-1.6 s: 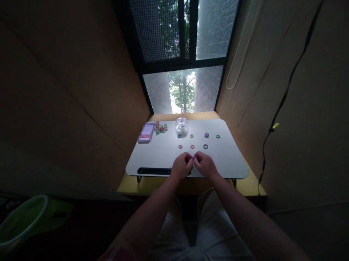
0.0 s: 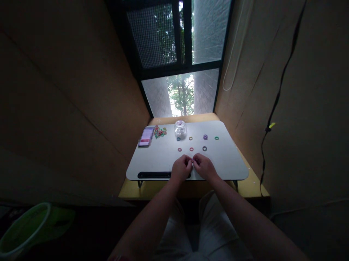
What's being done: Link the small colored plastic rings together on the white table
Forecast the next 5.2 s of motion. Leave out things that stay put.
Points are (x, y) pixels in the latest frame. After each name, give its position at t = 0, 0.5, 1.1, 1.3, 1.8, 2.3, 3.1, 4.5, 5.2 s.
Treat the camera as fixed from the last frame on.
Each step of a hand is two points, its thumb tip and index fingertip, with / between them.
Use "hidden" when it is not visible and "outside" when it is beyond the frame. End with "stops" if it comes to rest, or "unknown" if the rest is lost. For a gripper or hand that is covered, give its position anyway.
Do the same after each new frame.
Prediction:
small purple ring: (193, 160) (193, 161) (186, 153) (185, 150) (205, 134) stops
left hand: (191, 161)/(191, 162) (191, 161)/(192, 161) (185, 154)/(186, 155) (184, 152)/(184, 152) (204, 133)/(204, 133) (192, 137)/(192, 135) (165, 139)/(165, 137) (189, 168)/(190, 164) (188, 169)/(187, 167)
right hand: (194, 161)/(194, 162) (195, 161)/(194, 161) (195, 161)/(194, 162) (194, 161)/(194, 162) (194, 160)/(195, 161) (194, 161)/(194, 162) (194, 161)/(194, 163) (192, 165)/(190, 164) (193, 170)/(190, 169)

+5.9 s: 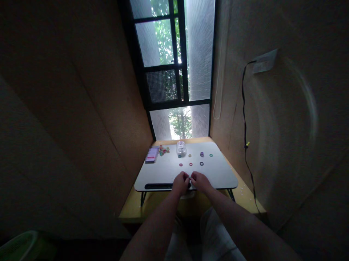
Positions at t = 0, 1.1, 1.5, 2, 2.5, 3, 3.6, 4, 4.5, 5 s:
small pale green ring: (190, 178) (191, 180) (191, 180) (190, 171) stops
left hand: (188, 179)/(188, 179) (189, 180)/(188, 180) (190, 180)/(189, 180) (188, 171)/(188, 171) stops
right hand: (192, 179)/(192, 180) (193, 181)/(193, 182) (193, 181)/(193, 182) (191, 171)/(192, 172) stops

